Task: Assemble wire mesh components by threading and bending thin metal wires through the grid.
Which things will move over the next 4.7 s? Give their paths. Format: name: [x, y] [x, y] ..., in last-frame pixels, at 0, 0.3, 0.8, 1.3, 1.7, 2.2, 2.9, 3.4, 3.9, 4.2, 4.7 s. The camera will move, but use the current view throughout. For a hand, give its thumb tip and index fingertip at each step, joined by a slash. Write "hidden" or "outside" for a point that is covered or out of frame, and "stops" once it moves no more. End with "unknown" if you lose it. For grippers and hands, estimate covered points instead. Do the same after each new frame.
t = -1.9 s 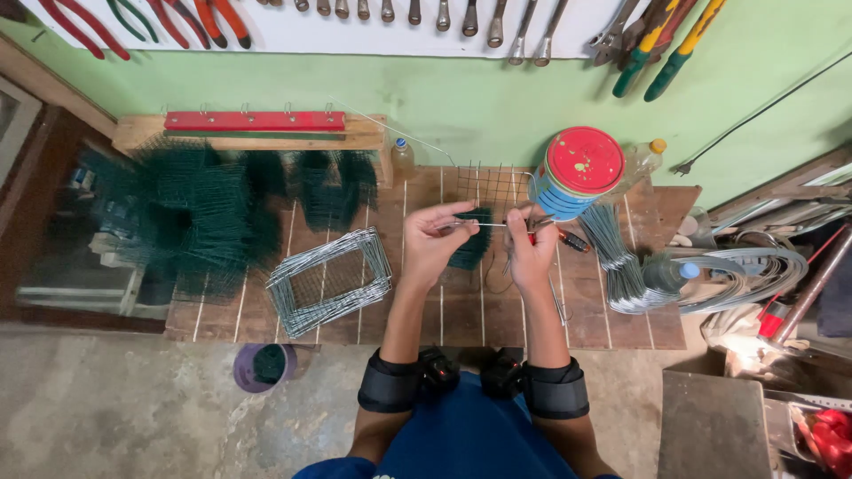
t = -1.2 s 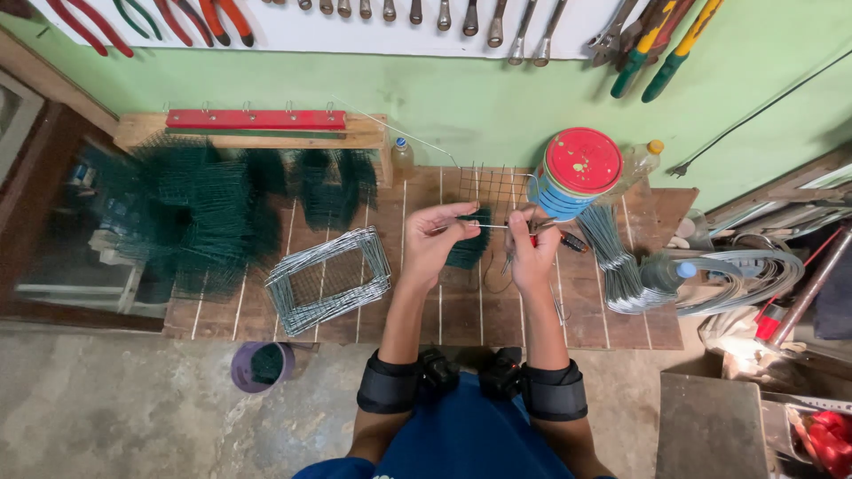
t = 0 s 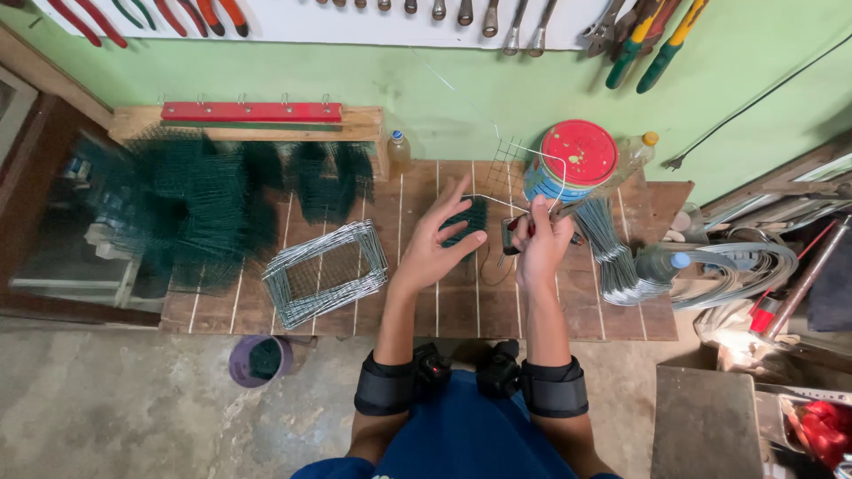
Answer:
red-handled pliers: [531, 226] [525, 216] [515, 211] [508, 214] [504, 220] [506, 220] [511, 209] [536, 203] [532, 204] [519, 211] [519, 213]
bent wire frame with attached mesh: [519, 177] [489, 182] [473, 176] [466, 175] [460, 175] [470, 174] [475, 178] [487, 190] [470, 200] [463, 212] [483, 168]
left hand: [483, 237]/[466, 179] [483, 225]/[484, 188] [470, 209]/[469, 183] [465, 204]/[465, 182] [454, 201]/[454, 184] [467, 200]/[468, 181] [475, 204]/[475, 184] [457, 205]/[470, 190] [445, 191]/[445, 164] [450, 195]/[452, 175] [469, 213]/[470, 185]
right hand: [542, 198]/[530, 205] [512, 199]/[507, 212] [498, 196]/[499, 206] [489, 195]/[491, 211] [476, 215]/[473, 207] [479, 214]/[481, 208] [487, 202]/[487, 206] [531, 189]/[519, 187] [515, 193]/[516, 177] [504, 201]/[490, 206] [528, 187]/[511, 188]

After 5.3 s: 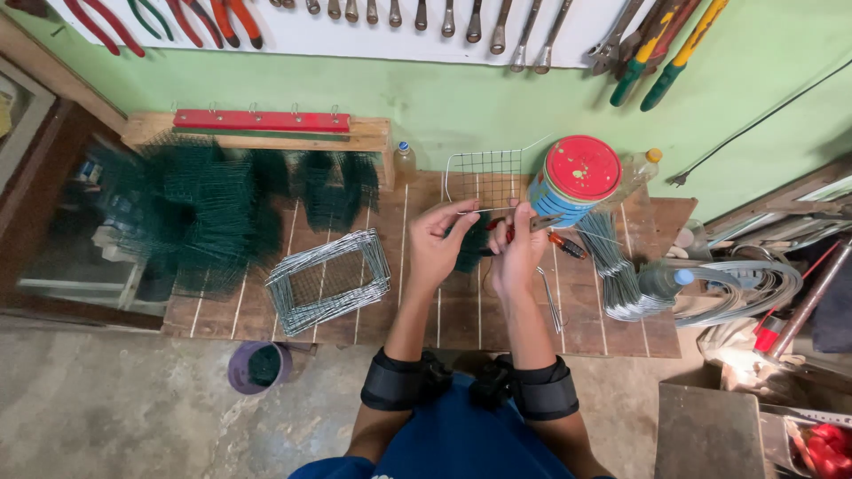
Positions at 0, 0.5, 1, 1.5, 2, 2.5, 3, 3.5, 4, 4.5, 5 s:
bent wire frame with attached mesh: [483, 181] [487, 185] [483, 190] [481, 186] [479, 191] [474, 189] [467, 191] [457, 189] [471, 192] [466, 194] [451, 188]
left hand: [473, 217]/[474, 203] [473, 220]/[473, 206] [470, 218]/[467, 213] [483, 231]/[483, 192] [473, 222]/[473, 199] [474, 224]/[470, 192] [480, 226]/[473, 191] [471, 220]/[466, 186] [484, 220]/[483, 192] [482, 221]/[479, 193] [475, 219]/[464, 188]
right hand: [527, 206]/[512, 203] [531, 211]/[515, 209] [527, 213]/[516, 213] [530, 210]/[513, 207] [518, 216]/[508, 219] [519, 215]/[505, 214] [514, 213]/[500, 217] [482, 225]/[481, 214] [497, 216]/[500, 219] [496, 215]/[496, 220] [492, 223]/[486, 218]

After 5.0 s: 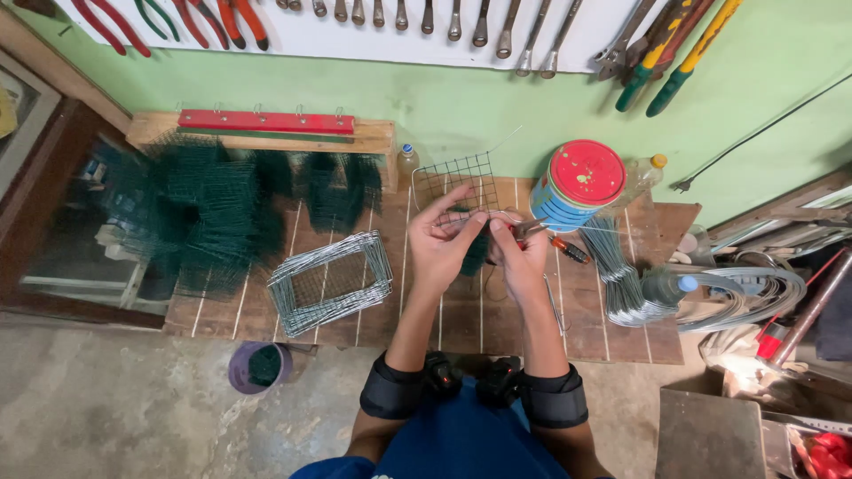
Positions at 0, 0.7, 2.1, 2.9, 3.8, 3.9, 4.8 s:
red-handled pliers: [520, 233] [535, 237] [531, 237] [548, 240] [572, 252] [568, 244] [564, 250]
bent wire frame with attached mesh: [457, 188] [481, 196] [474, 202] [474, 191] [481, 190] [482, 191] [515, 204]
left hand: [480, 218]/[469, 187] [499, 225]/[495, 201] [493, 226]/[487, 206] [480, 220]/[454, 184] [463, 212]/[457, 176] [469, 212]/[466, 180] [494, 220]/[500, 194]
right hand: [497, 223]/[491, 218] [513, 221]/[512, 228] [509, 225]/[508, 227] [533, 217]/[527, 218] [557, 243]/[551, 224] [582, 237]/[564, 232] [534, 248]/[535, 245]

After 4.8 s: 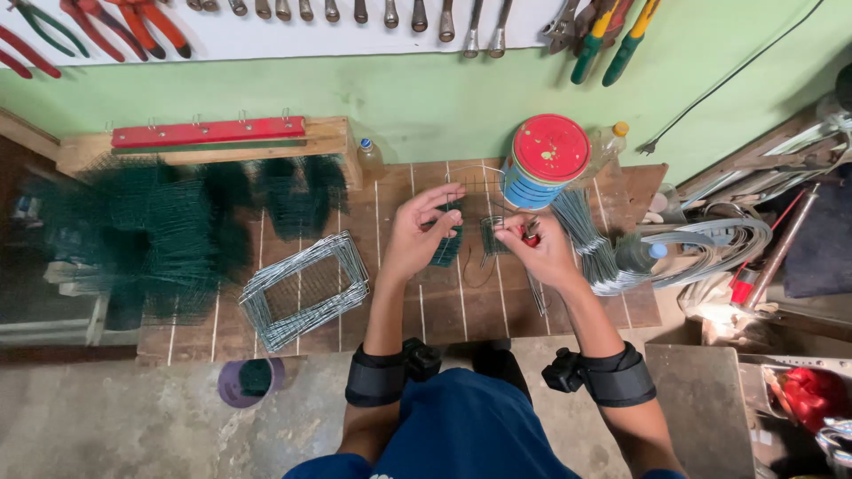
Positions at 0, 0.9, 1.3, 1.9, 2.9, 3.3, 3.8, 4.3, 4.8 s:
red-handled pliers: [530, 234] [515, 234] [510, 234] [532, 241] [526, 234] [518, 234] [506, 233] stops
bent wire frame with attached mesh: [475, 194] [469, 199] [467, 213] [475, 207] [504, 194] [499, 201] [489, 207] stops
left hand: [455, 214]/[458, 186] [452, 213]/[455, 187] [451, 218]/[455, 193] [461, 220]/[460, 196] [492, 236]/[480, 215] [484, 229]/[476, 215] [478, 238]/[470, 220] [469, 243]/[467, 237] [469, 244]/[465, 242]
right hand: [500, 236]/[501, 233] [490, 237]/[497, 225] [485, 237]/[499, 230] [507, 247]/[505, 240] [519, 235]/[525, 236] [510, 231]/[515, 231] [501, 236]/[507, 225] [501, 239]/[506, 236] [501, 241]/[508, 237]

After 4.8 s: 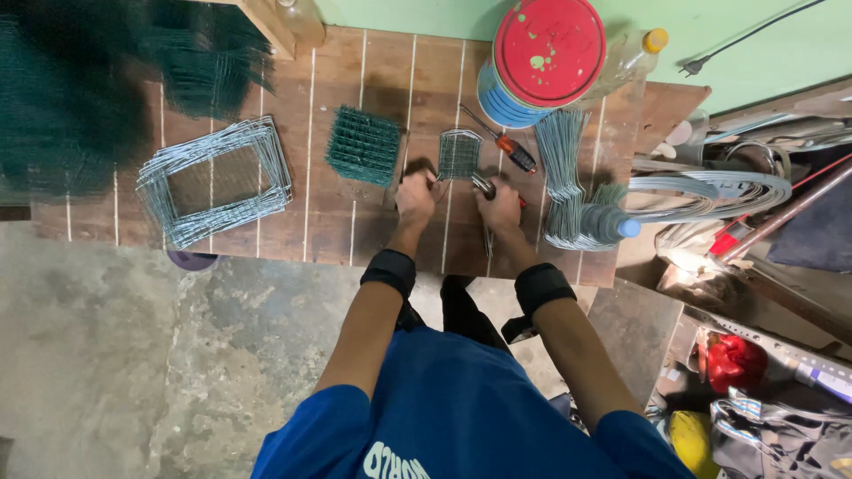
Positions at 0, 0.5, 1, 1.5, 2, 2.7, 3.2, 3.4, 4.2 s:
red-handled pliers: [485, 188] [488, 191] [492, 192] [507, 198] [516, 200] [689, 239] [658, 238] [648, 237] [655, 247]
left hand: [437, 184]/[432, 180] [443, 189]/[433, 191] [440, 198]/[435, 193] [443, 196]/[436, 187] [447, 197]/[437, 181] [578, 207]/[576, 188] [607, 228]/[591, 222] [599, 230]/[587, 227] [595, 223]/[593, 217]
right hand: [476, 190]/[486, 185] [482, 193]/[491, 186] [486, 192]/[491, 190] [500, 205]/[508, 204] [506, 214]/[520, 196] [667, 229]/[667, 219] [639, 233]/[638, 242] [630, 234]/[630, 241] [640, 243]/[635, 250]

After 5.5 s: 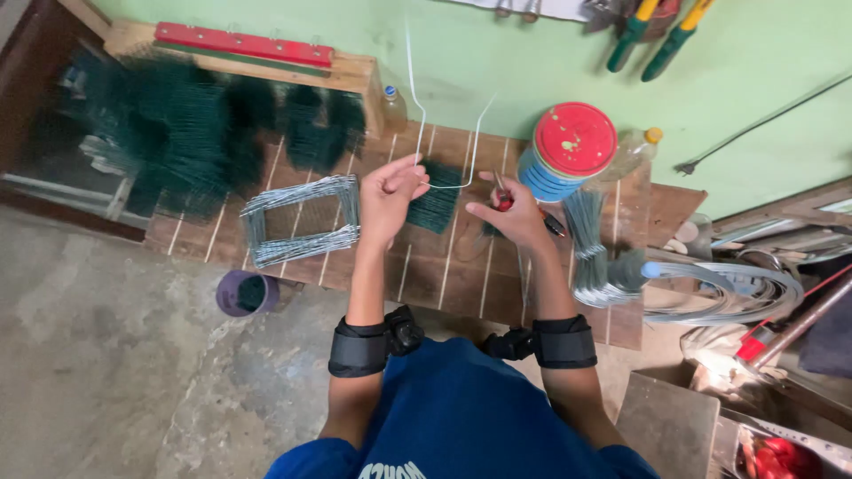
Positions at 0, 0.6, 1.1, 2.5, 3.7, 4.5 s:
red-handled pliers: [503, 198] [437, 191] [434, 191] [480, 140] [464, 155] [431, 171]
bent U-shaped wire frame: [443, 166] [334, 167] [336, 162] [359, 142] [406, 153] [393, 173]
small green mesh square: hidden [399, 204] [399, 204] [452, 109] [407, 133] [388, 143]
left hand: [414, 173]/[417, 155] [310, 174]/[310, 157] [313, 168]/[316, 153] [333, 149]/[336, 132] [378, 158]/[380, 136] [356, 159]/[362, 135]
right hand: [474, 205]/[482, 176] [414, 218]/[425, 181] [414, 220]/[426, 172] [456, 137]/[461, 128] [441, 147]/[447, 124] [408, 173]/[425, 147]

